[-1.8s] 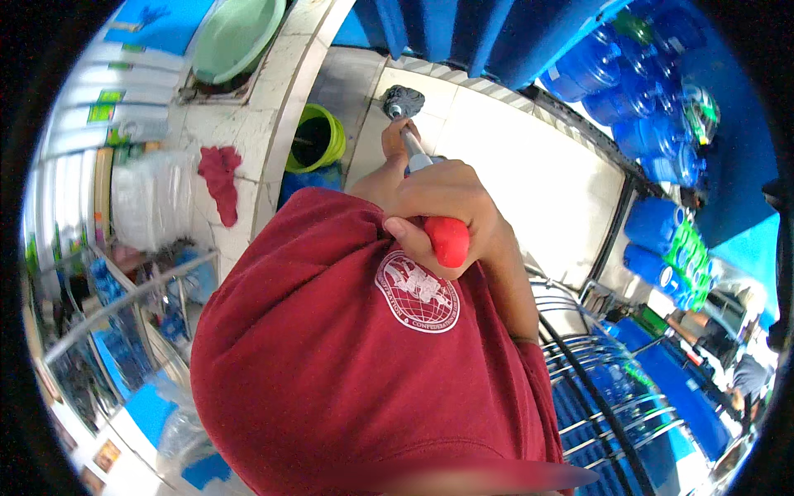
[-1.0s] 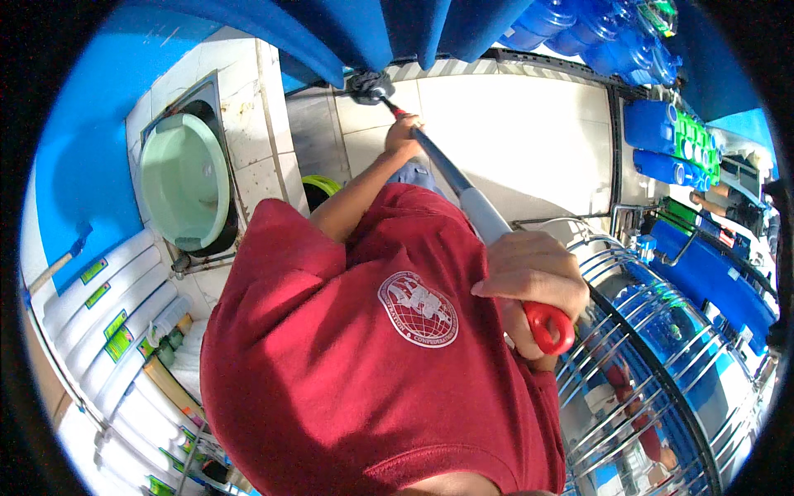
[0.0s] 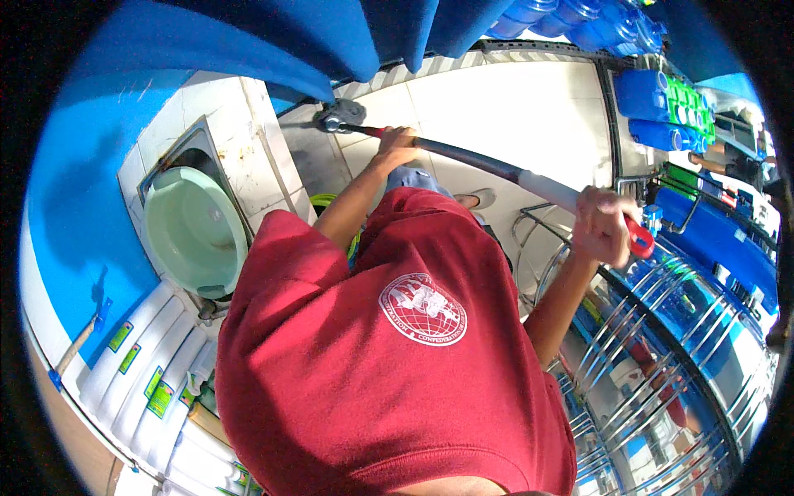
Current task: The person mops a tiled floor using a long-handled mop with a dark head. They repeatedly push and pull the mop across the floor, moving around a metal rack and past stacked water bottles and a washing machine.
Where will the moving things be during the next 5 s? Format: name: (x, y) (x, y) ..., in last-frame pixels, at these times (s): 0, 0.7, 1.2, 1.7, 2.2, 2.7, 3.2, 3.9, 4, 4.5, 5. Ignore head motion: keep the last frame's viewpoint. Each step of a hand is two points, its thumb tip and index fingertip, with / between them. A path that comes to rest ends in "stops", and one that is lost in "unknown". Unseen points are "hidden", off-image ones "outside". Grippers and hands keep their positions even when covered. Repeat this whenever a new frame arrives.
long-handled mop with dark head: (447, 151) (539, 127) (616, 117) (629, 96) (613, 74) (563, 149) (418, 216) (614, 125) (623, 127) (650, 189) (650, 182)
left hand: (424, 146)/(417, 144) (516, 120)/(514, 117) (590, 110)/(595, 108) (599, 95)/(602, 94) (587, 75)/(594, 78) (530, 133)/(536, 134) (385, 208)/(388, 208) (586, 111)/(590, 114) (592, 113)/(595, 116) (571, 179)/(568, 168) (603, 177)/(605, 175)
right hand: (617, 218)/(605, 204) (579, 244)/(585, 210) (632, 156)/(638, 147) (640, 106)/(649, 106) (602, 55)/(617, 55) (567, 216)/(570, 211) (269, 393)/(287, 410) (620, 157)/(625, 154) (639, 155)/(642, 151) (781, 263)/(767, 270) (707, 190)/(698, 195)

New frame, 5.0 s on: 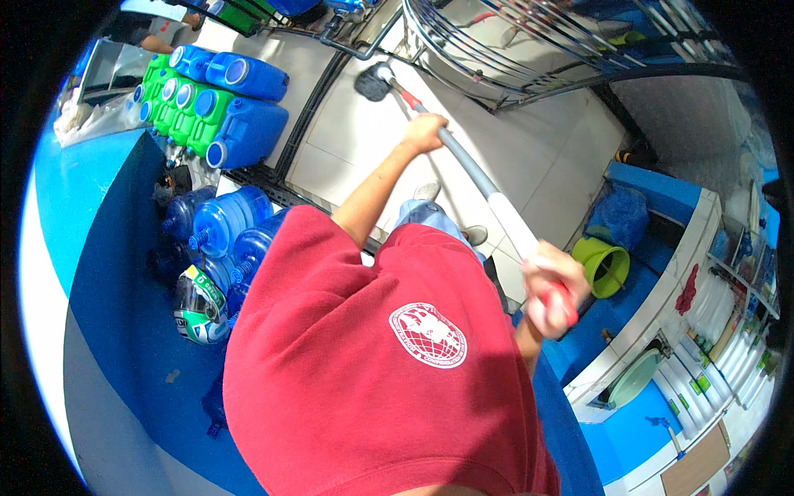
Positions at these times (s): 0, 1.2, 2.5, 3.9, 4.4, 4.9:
long-handled mop with dark head: (453, 148) (504, 215) (561, 205) (452, 182) (514, 242) (549, 320)
left hand: (450, 136)/(440, 132) (493, 198)/(490, 193) (519, 178)/(513, 163) (437, 151)/(428, 136) (513, 202)/(501, 196) (548, 268)/(534, 267)
right hand: (554, 297)/(543, 256) (571, 385)/(566, 375) (636, 302)/(628, 294) (519, 330)/(495, 296) (622, 376)/(587, 345) (602, 457)/(587, 441)

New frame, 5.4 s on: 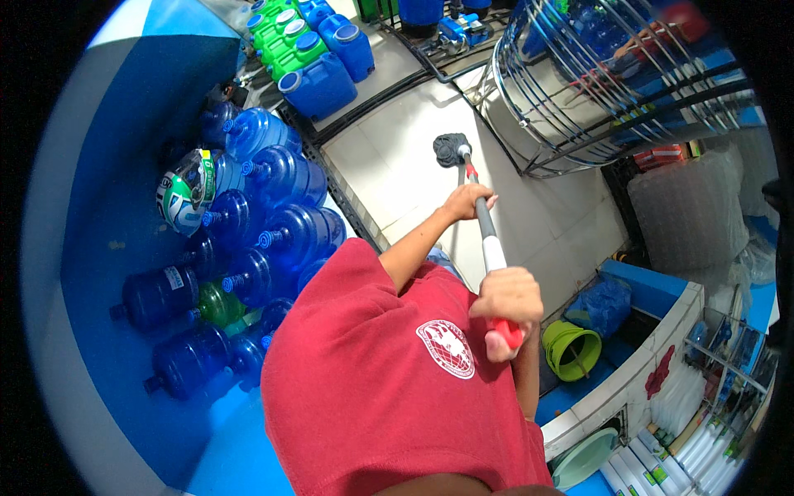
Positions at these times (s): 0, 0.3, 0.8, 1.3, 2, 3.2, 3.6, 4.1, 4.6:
long-handled mop with dark head: (483, 212) (476, 183) (501, 212) (540, 270) (602, 253) (685, 194) (721, 210) (711, 193) (693, 185)
left hand: (495, 200)/(484, 203) (479, 181)/(479, 172) (492, 203)/(495, 192) (515, 247)/(519, 238) (572, 239)/(574, 235) (636, 206)/(634, 200) (691, 222)/(687, 222) (683, 195)/(680, 191) (669, 184)/(665, 182)
right hand: (481, 335)/(483, 315) (479, 283)/(478, 263) (522, 309)/(513, 297) (586, 364)/(566, 350) (677, 322)/(652, 311) (746, 190)/(734, 196) (766, 236)/(763, 230) (749, 234)/(749, 230) (722, 213)/(725, 208)

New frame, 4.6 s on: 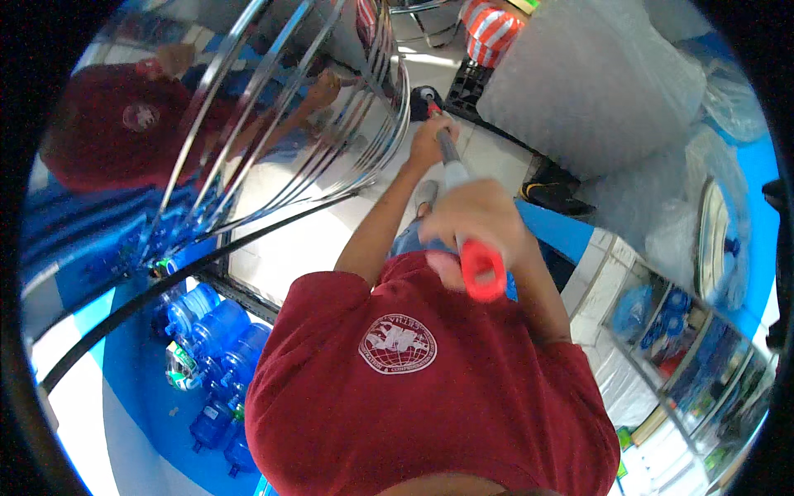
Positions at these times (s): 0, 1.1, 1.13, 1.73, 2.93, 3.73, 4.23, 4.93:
long-handled mop with dark head: (447, 148) (476, 414) (477, 414) (474, 350) (442, 239) (445, 315) (442, 283) (474, 266)
left hand: (458, 133)/(450, 135) (458, 376)/(468, 372) (458, 375)/(468, 371) (459, 309)/(468, 308) (435, 167)/(444, 175) (448, 260)/(454, 271) (441, 235)/(448, 248) (474, 230)/(481, 245)
right hand: (430, 261)/(436, 244) outside outside (452, 467)/(454, 461) (430, 365)/(448, 349) (439, 411)/(455, 398) (446, 384)/(460, 363) (494, 396)/(516, 367)

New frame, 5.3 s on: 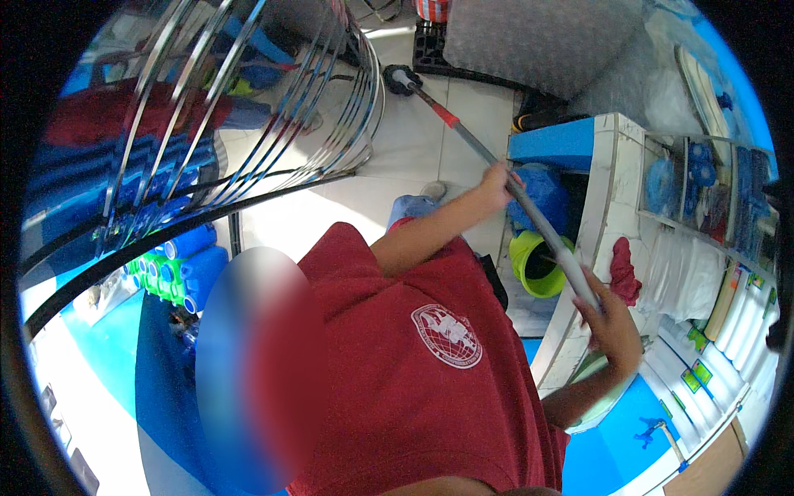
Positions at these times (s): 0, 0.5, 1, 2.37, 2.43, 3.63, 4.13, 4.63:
long-handled mop with dark head: (496, 167) (459, 157) (424, 91) (465, 82) (469, 87) (417, 76) (483, 177) (478, 209)
left hand: (497, 160)/(504, 165) (452, 143)/(456, 150) (439, 108)/(433, 109) (469, 107)/(479, 112) (469, 108)/(479, 115) (423, 109)/(414, 101) (474, 189)/(475, 180) (478, 215)/(470, 209)
right hand: (572, 300)/(581, 266) (497, 271)/(510, 237) (458, 177)/(454, 140) (507, 151)/(507, 132) (519, 159)/(516, 141) (458, 149)/(464, 127) (526, 279)/(532, 253) (512, 319)/(527, 290)

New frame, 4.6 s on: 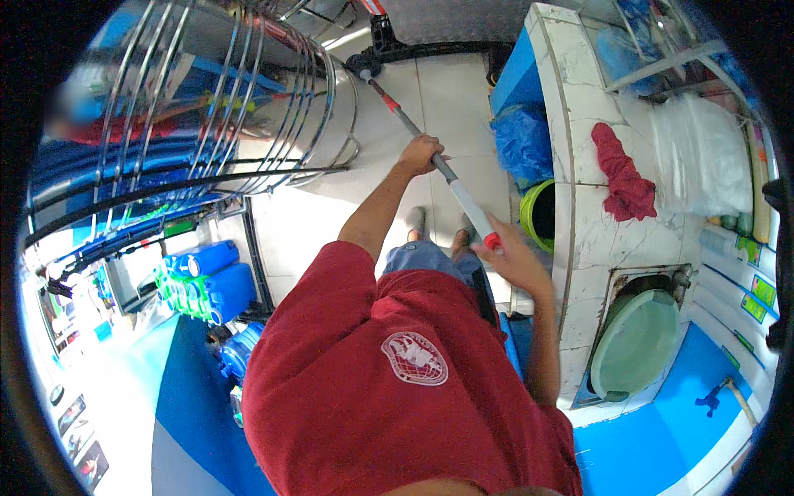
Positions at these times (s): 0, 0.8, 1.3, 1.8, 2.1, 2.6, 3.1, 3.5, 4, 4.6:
long-handled mop with dark head: (423, 143) (375, 144) (349, 114) (400, 120) (411, 95) (420, 41) (383, 35) (400, 41) (392, 84) (396, 86)
left hand: (445, 162)/(435, 158) (384, 164)/(382, 156) (365, 145)/(360, 129) (349, 180)/(354, 172) (366, 185)/(372, 179) (418, 73)/(432, 82) (389, 48)/(397, 54) (404, 57)/(399, 64) (392, 84)/(397, 83) (401, 89)/(406, 90)
right hand: (477, 245)/(490, 208) (393, 227)/(404, 195) (354, 160)/(357, 157) (424, 172)/(423, 167) (441, 150)/(438, 141) (500, 101)/(501, 85) (442, 61)/(444, 47) (469, 51)/(461, 21) (447, 149)/(446, 112) (443, 160)/(442, 137)

